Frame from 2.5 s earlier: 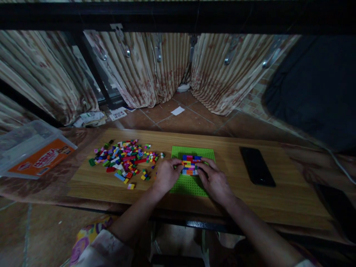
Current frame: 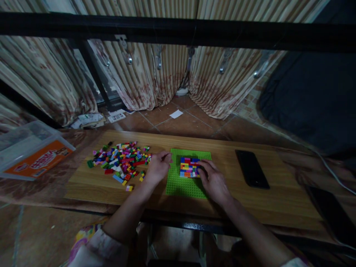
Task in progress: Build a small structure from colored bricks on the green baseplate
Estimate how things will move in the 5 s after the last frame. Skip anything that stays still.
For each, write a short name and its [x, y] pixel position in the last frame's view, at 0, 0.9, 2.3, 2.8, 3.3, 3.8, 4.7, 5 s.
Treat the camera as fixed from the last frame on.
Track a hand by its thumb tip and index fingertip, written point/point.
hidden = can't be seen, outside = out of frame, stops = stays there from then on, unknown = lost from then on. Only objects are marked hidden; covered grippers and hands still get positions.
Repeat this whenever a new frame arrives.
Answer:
small white brick: hidden hidden hidden hidden hidden [199, 171] [195, 180] [196, 180]
left hand: [171, 155]/[173, 158] [159, 162]/[162, 161] [111, 167]/[113, 164] [125, 160]/[128, 160] [191, 189]/[195, 192] [194, 182]/[192, 184] [199, 182]/[195, 183] [197, 181]/[196, 182]
right hand: [200, 170]/[196, 164] [198, 172]/[196, 166] [198, 174]/[196, 167] [198, 171]/[197, 166] [189, 187]/[184, 182] [199, 172]/[196, 170] [194, 176]/[193, 177] [194, 175]/[194, 177]

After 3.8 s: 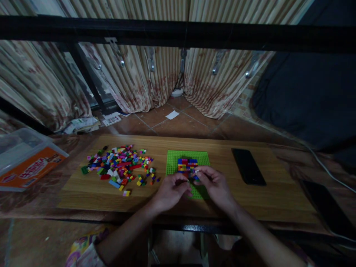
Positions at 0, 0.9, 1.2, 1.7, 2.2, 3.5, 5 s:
small white brick: [196, 172] [193, 182] [193, 182] [193, 182] [200, 173] [189, 174] [189, 172]
left hand: [191, 184]/[189, 186] [197, 183]/[193, 185] [195, 183]/[194, 184] [194, 183]/[193, 185] [151, 165]/[152, 166] [145, 168]/[146, 168] [181, 172]/[179, 167]
right hand: [197, 173]/[193, 172] [192, 178]/[191, 179] [192, 177]/[192, 178] [191, 177]/[190, 178] [201, 173]/[198, 167] [190, 173]/[187, 173] [190, 170]/[195, 162]

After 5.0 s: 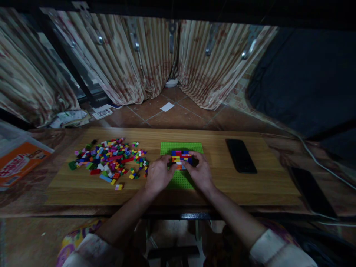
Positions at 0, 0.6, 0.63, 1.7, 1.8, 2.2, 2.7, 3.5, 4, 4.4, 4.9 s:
left hand: [175, 164]/[172, 159] [176, 161]/[172, 159] [176, 161]/[172, 159] [131, 162]/[141, 158] [129, 159]/[137, 156] [133, 167]/[143, 162] [139, 161]/[143, 158] [167, 166]/[172, 164] [171, 165]/[174, 163] [172, 166]/[176, 165] [176, 163]/[173, 163]

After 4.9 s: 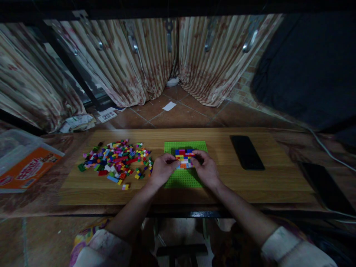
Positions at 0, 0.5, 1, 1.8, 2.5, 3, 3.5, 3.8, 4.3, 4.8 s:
left hand: [180, 162]/[177, 162] [181, 162]/[176, 162] [153, 148]/[153, 152] [144, 168]/[147, 169] [145, 163]/[147, 167] [173, 164]/[175, 166] [176, 164]/[176, 167] [178, 164]/[176, 168] [176, 162]/[176, 166] [175, 162]/[176, 166]

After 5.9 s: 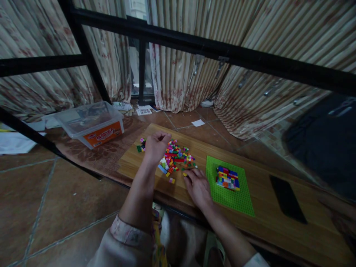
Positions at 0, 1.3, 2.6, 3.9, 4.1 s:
left hand: [170, 135]/[170, 140] [141, 129]/[142, 135] [218, 189]/[212, 190] [226, 186]/[225, 190] [225, 186]/[224, 186]
right hand: [186, 177]/[182, 173] [181, 156]/[174, 155] [213, 199]/[221, 183] [227, 182]/[231, 181] [228, 185]/[231, 181]

